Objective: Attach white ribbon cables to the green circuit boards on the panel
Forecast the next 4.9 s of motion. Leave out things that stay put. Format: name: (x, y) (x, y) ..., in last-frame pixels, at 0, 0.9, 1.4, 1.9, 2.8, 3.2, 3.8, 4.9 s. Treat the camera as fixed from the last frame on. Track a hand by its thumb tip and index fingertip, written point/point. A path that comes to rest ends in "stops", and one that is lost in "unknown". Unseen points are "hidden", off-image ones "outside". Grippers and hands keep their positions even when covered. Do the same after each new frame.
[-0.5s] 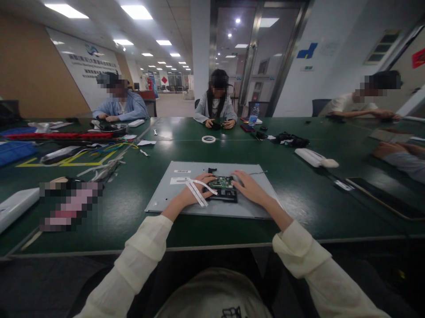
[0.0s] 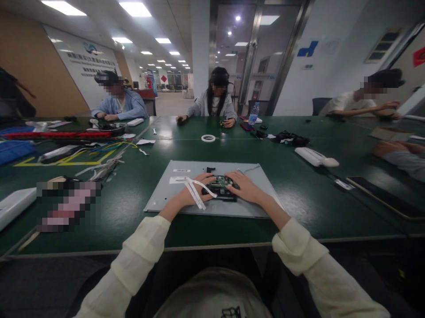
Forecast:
white ribbon strip: (205, 185) (203, 186) (204, 186) (202, 185) (190, 175) (190, 175) (187, 173) (210, 171)
white ribbon strip: (197, 193) (195, 193) (195, 192) (195, 192) (188, 184) (188, 183) (187, 182) (185, 181)
white ribbon strip: (193, 195) (192, 194) (191, 194) (192, 194) (186, 188) (186, 188) (184, 186) (181, 183)
left hand: (214, 197)/(217, 180) (214, 197)/(216, 179) (214, 197)/(215, 177) (213, 198)/(214, 175) (203, 176)/(201, 159) (200, 175)/(198, 159) (198, 172)/(195, 158) (201, 175)/(201, 179)
right hand: (228, 188)/(225, 176) (245, 180)/(247, 174) (243, 178)/(244, 172) unknown

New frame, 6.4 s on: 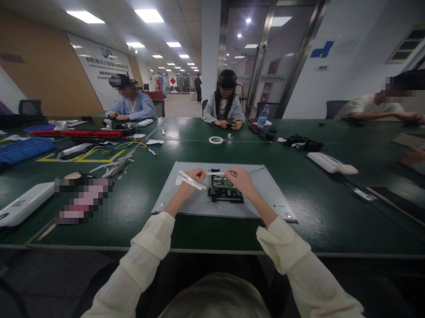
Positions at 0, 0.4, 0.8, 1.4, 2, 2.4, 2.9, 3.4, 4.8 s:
white ribbon strip: (216, 173) (215, 159) (196, 179) (206, 185) (204, 186) (205, 178) (206, 174) (213, 167) (219, 172)
white ribbon strip: (193, 180) (193, 180) (198, 185) (201, 191) (199, 191) (201, 184) (206, 179) (198, 177) (199, 179)
white ribbon strip: (189, 183) (191, 184) (196, 187) (197, 191) (196, 191) (197, 185) (204, 182) (193, 177) (193, 180)
left hand: (206, 173)/(205, 179) (205, 174)/(205, 177) (208, 178)/(211, 175) (218, 195)/(220, 176) (217, 194)/(219, 176) (217, 180)/(215, 166) (218, 177)/(219, 163) (213, 174)/(216, 164) (215, 170)/(214, 178)
right hand: (226, 173)/(224, 176) (223, 166)/(221, 168) (202, 179)/(207, 187) (238, 177)/(237, 172) (237, 176)/(230, 174) (229, 169)/(225, 171) (219, 176)/(219, 178) (223, 172)/(223, 174) (225, 171)/(223, 169)

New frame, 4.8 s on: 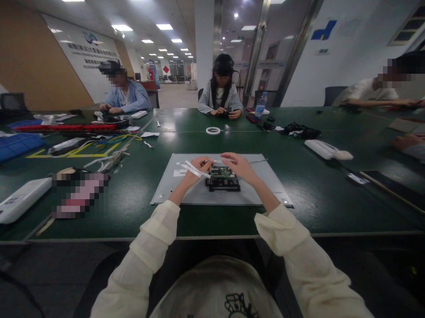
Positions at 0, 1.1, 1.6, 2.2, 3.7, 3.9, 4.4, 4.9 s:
white ribbon strip: (216, 162) (218, 165) (218, 181) (213, 183) (213, 185) stops
white ribbon strip: (191, 170) (191, 170) (189, 173) (192, 177) (193, 178) (194, 179) (192, 175) (190, 173)
left hand: (213, 160)/(212, 168) (210, 161)/(206, 169) (208, 171)/(205, 176) (209, 173)/(206, 177) (208, 175)/(206, 178) (208, 175)/(207, 178) (206, 176)/(205, 177) (205, 175)/(205, 171)
right hand: (223, 160)/(220, 158) (225, 165)/(224, 166) (223, 190)/(215, 183) (221, 194)/(216, 193) (220, 199)/(214, 199) (221, 201)/(214, 200) (222, 203)/(214, 201) (223, 205)/(215, 201)

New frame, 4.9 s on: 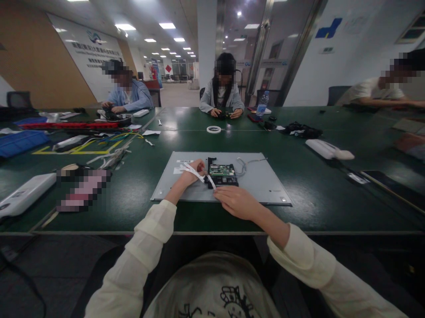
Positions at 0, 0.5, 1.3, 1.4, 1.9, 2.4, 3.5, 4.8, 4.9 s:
white ribbon strip: (195, 170) (194, 171) (193, 170) (193, 171) (205, 170) (203, 164) (211, 162) stops
left hand: (205, 173)/(204, 169) (204, 172)/(205, 173) (202, 163)/(204, 165) (202, 164)/(204, 165) (203, 160)/(205, 161) (199, 156)/(200, 158) (205, 162)/(205, 164) (204, 165)/(203, 162) (202, 165)/(202, 162)
right hand: (222, 202)/(214, 199) (222, 202)/(215, 200) (203, 176)/(205, 186) (202, 177)/(205, 186) (207, 172)/(205, 173) (214, 170)/(215, 172) (218, 161)/(219, 164) (220, 163)/(223, 160) (223, 162)/(223, 158)

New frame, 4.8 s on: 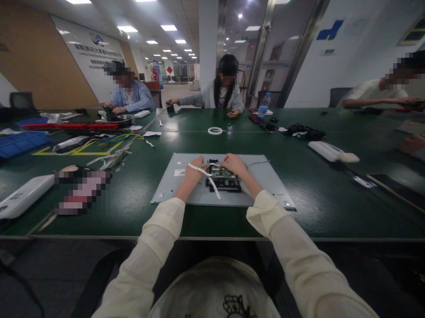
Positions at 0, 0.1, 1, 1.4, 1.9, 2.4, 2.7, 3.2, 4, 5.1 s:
white ribbon strip: (199, 169) (198, 169) (216, 165) (234, 174) (241, 181) (241, 184) stops
left hand: (205, 167)/(204, 164) (204, 167)/(203, 164) (207, 156)/(209, 156) (231, 172)/(228, 182) (237, 179)/(234, 183) (237, 183)/(232, 186) (236, 183)/(232, 186) (236, 184)/(231, 186) (232, 184)/(230, 186) (225, 181)/(226, 181)
right hand: (222, 165)/(224, 162) (224, 164)/(225, 160) (226, 166)/(229, 171) (239, 172)/(243, 178) (246, 179)/(251, 185) (246, 181)/(252, 189) (244, 183)/(252, 188) (243, 184)/(252, 189) (249, 180)/(254, 188) (250, 183)/(255, 188)

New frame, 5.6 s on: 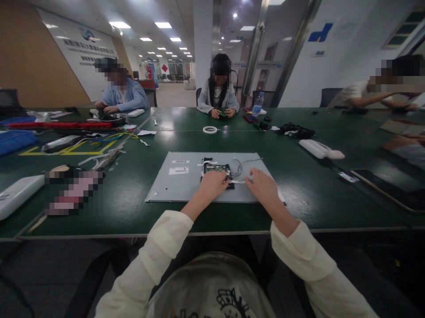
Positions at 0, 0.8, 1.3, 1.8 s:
gray metal panel with green circuit board: (214, 177) (215, 177) (230, 171) (263, 165)
white ribbon strip: hidden (207, 184) (216, 170) (243, 160)
white ribbon strip: (207, 164) (207, 164) (223, 156) (252, 151)
left hand: (228, 180)/(224, 180) (185, 155)/(185, 159) (182, 156)/(182, 160) (186, 158)/(185, 162)
right hand: (248, 178)/(250, 176) (218, 205)/(209, 189) (220, 187)/(220, 175) (241, 166)/(247, 161)

